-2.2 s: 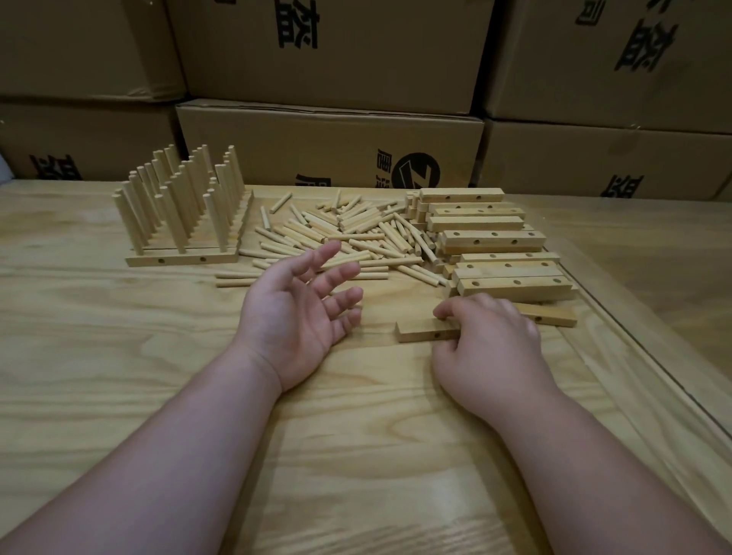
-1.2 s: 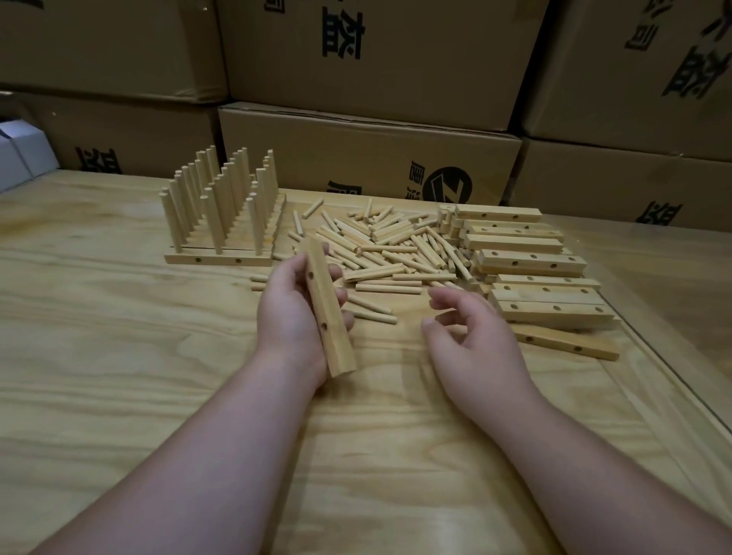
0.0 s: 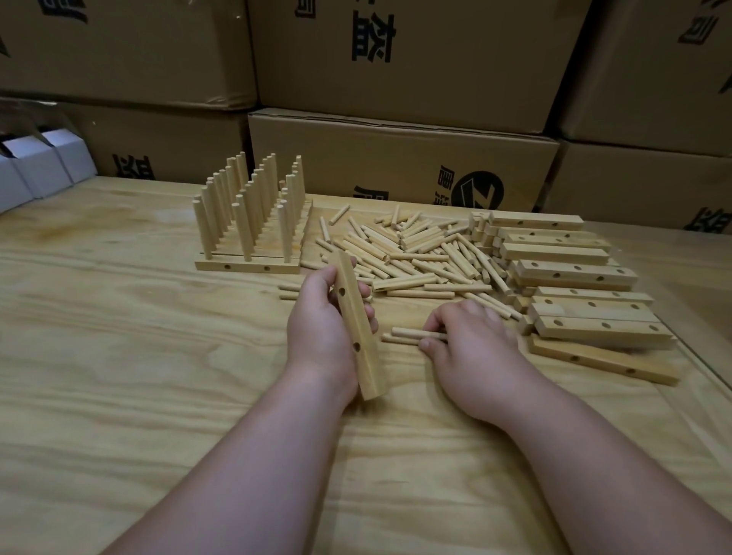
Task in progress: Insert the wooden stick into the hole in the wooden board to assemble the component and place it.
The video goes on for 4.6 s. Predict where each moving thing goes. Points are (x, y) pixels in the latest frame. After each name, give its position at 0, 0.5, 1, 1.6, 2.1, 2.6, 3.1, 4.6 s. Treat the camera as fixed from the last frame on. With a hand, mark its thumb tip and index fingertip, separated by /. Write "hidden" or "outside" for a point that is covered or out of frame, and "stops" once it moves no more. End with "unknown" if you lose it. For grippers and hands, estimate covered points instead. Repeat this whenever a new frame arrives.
wooden bar with holes: (358, 326) (370, 331) (377, 333) (381, 341) (371, 347) (405, 280) (372, 328) (376, 361)
thin wooden dowel: (421, 334) (425, 326) (430, 322) (440, 267) (411, 279) (450, 254) (444, 288) (477, 307)
left hand: (337, 266)/(363, 259) (346, 267)/(370, 266) (355, 262)/(388, 271) (371, 265)/(373, 261) (365, 281)/(376, 266) (339, 251)/(387, 242) (373, 267)/(371, 253) (413, 279)/(406, 285)
right hand: (418, 334)/(425, 328) (416, 325)/(419, 313) (417, 321)/(421, 312) (441, 286)/(434, 257) (389, 332)/(364, 301) (402, 307)/(407, 282) (425, 296)/(414, 251) (440, 299)/(450, 324)

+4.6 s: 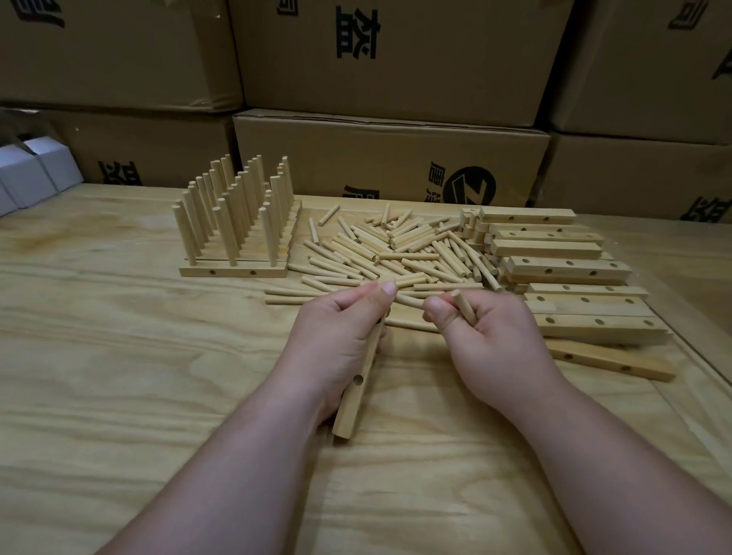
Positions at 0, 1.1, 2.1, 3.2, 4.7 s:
wooden bar with holes: (361, 366) (368, 368) (365, 359) (384, 384) (378, 375)
thin wooden dowel: (414, 302) (414, 304) (401, 293) (400, 306) (396, 302)
thin wooden dowel: (464, 308) (456, 308) (450, 307) (434, 293) (440, 282)
left hand: (397, 281)/(393, 286) (387, 275)/(400, 315) (371, 268)/(392, 302) (373, 278)/(404, 342) (367, 270)/(397, 340)
right hand: (427, 300)/(439, 325) (424, 304)/(413, 303) (415, 300)/(403, 288) (407, 298)/(436, 334) (402, 293)/(415, 318)

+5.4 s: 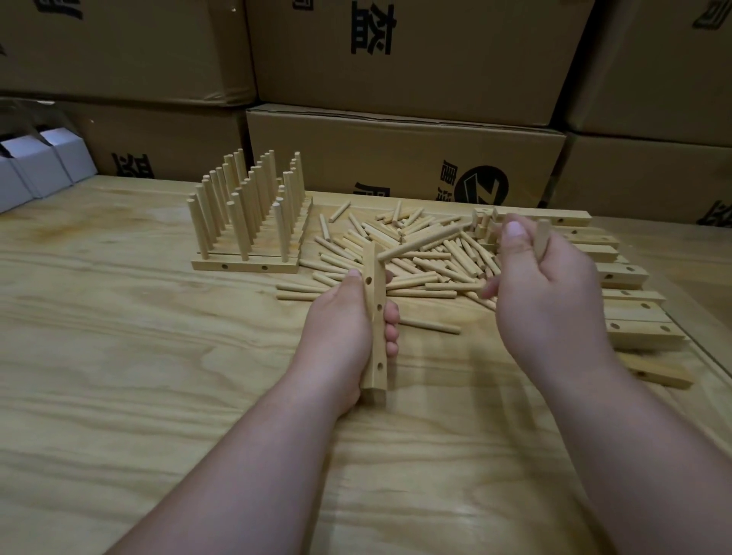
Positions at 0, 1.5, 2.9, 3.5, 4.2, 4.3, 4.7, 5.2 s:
wooden bar with holes: (375, 317) (377, 326) (377, 330) (376, 327) (347, 289) (348, 289) (348, 289) (341, 288)
thin wooden dowel: (419, 243) (432, 265) (432, 269) (432, 265) (370, 214) (370, 213) (362, 211) (364, 211)
thin wooden dowel: (541, 240) (425, 319) (411, 326) (410, 322) (388, 261) (387, 261) (380, 257) (381, 258)
thin wooden dowel: (429, 326) (429, 326) (429, 326) (429, 326) (429, 326) (406, 325) (413, 322) (402, 328)
left hand: (353, 268)/(397, 279) (370, 263)/(400, 281) (367, 267)/(398, 293) (364, 263)/(401, 281) (333, 258)/(368, 270) (332, 257)/(367, 269) (329, 256)/(371, 267) (327, 254)/(370, 262)
right hand: (522, 216)/(492, 222) (405, 322)/(395, 326) (402, 323)/(387, 339) (405, 317)/(393, 334) (415, 333)/(421, 322) (424, 327)/(427, 325) (432, 319)/(432, 322) (414, 328)/(406, 330)

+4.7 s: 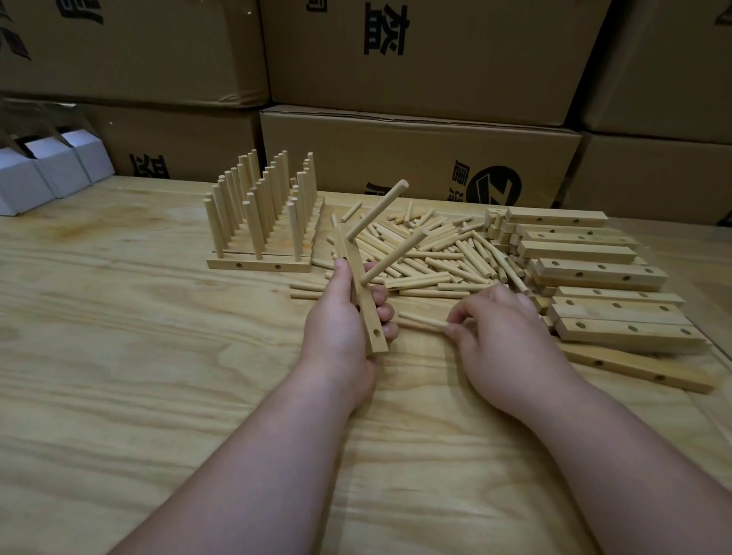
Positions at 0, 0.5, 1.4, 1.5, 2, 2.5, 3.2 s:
wooden bar with holes: (361, 288) (355, 287) (367, 287) (366, 288) (367, 288) (364, 286) (375, 281)
thin wooden dowel: (376, 211) (378, 211) (413, 229) (408, 227) (413, 229) (409, 226) hidden
thin wooden dowel: (393, 256) (395, 258) (418, 279) (418, 277) (419, 281) (416, 278) (414, 246)
thin wooden dowel: (429, 322) (420, 326) (409, 336) (406, 335) (404, 338) (405, 337) (445, 285)
left hand: (343, 256)/(384, 267) (341, 253)/(384, 262) (356, 255)/(384, 276) (353, 255)/(383, 276) (355, 256)/(386, 280) (351, 254)/(382, 277) (380, 265)/(387, 253)
right hand: (445, 319)/(445, 322) (427, 327)/(419, 330) (412, 336)/(399, 334) (409, 335)/(398, 334) (407, 334)/(397, 341) (406, 335)/(392, 338) (440, 275)/(458, 263)

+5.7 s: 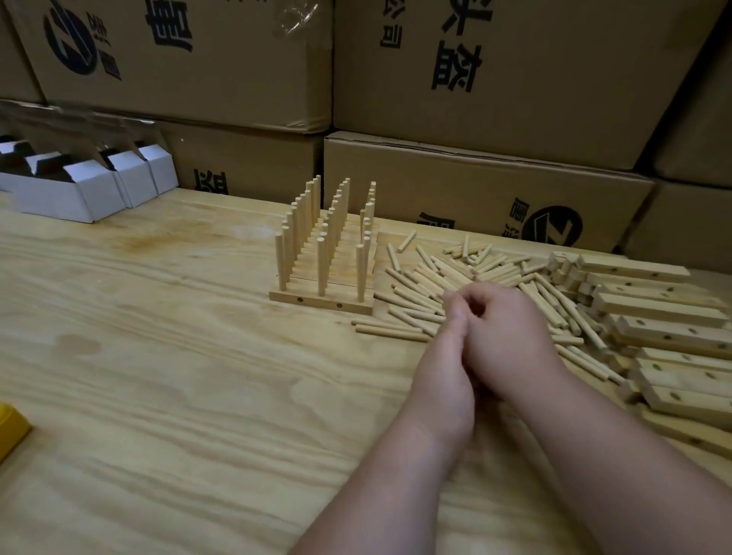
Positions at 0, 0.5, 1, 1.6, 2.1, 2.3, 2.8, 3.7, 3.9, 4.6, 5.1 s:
darker wooden bar with holes: (689, 433) (689, 433) (689, 433) outside (595, 407) (494, 386) (492, 410) (472, 368) (500, 306) (447, 364) (466, 389)
pale wooden bar with holes: (694, 405) (694, 405) (694, 405) outside stops
right hand: (447, 292)/(447, 318) (560, 383)/(556, 372) (571, 374)/(573, 391) (612, 363)/(603, 395) (521, 395)/(519, 413) (554, 408)/(537, 370) (546, 411)/(507, 375) (532, 375)/(519, 360) (552, 347)/(533, 331) (555, 387)/(534, 334) (557, 373)/(546, 362)

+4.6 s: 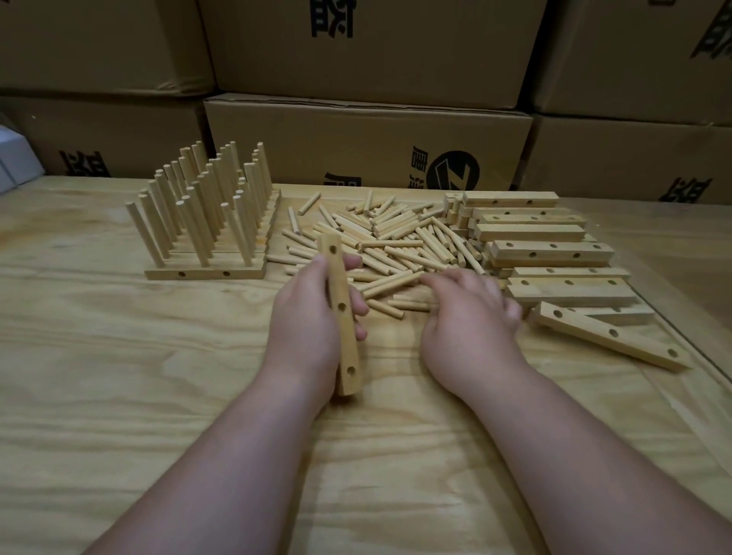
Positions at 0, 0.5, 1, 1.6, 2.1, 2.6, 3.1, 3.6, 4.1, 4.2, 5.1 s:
darker wooden bar with holes: (341, 314) (361, 333) (357, 332) (351, 331) (351, 323) (347, 304) (376, 301) (357, 333) (356, 341) (356, 341) (348, 351)
thin wooden dowel: hidden (412, 290) (419, 283) (415, 263) (391, 231) (372, 243) (378, 250) (384, 256) (390, 264) (390, 265) (402, 279)
left hand: (319, 255)/(363, 262) (350, 273)/(366, 244) (349, 290)/(355, 254) (335, 272)/(350, 246) (339, 264)/(326, 228) (321, 268)/(355, 255) (370, 256)/(397, 259) (332, 253)/(371, 264) (339, 246)/(379, 271) (341, 245)/(378, 272) (358, 250)/(380, 272)
right hand: (439, 316)/(420, 271) (441, 304)/(429, 294) (435, 297)/(425, 277) (419, 268)/(420, 271) (386, 305)/(368, 256) (362, 311)/(352, 274) (377, 299)/(387, 306) (408, 272)/(395, 251) (422, 267)/(401, 256) (420, 266)/(400, 256) (399, 279)/(394, 271)

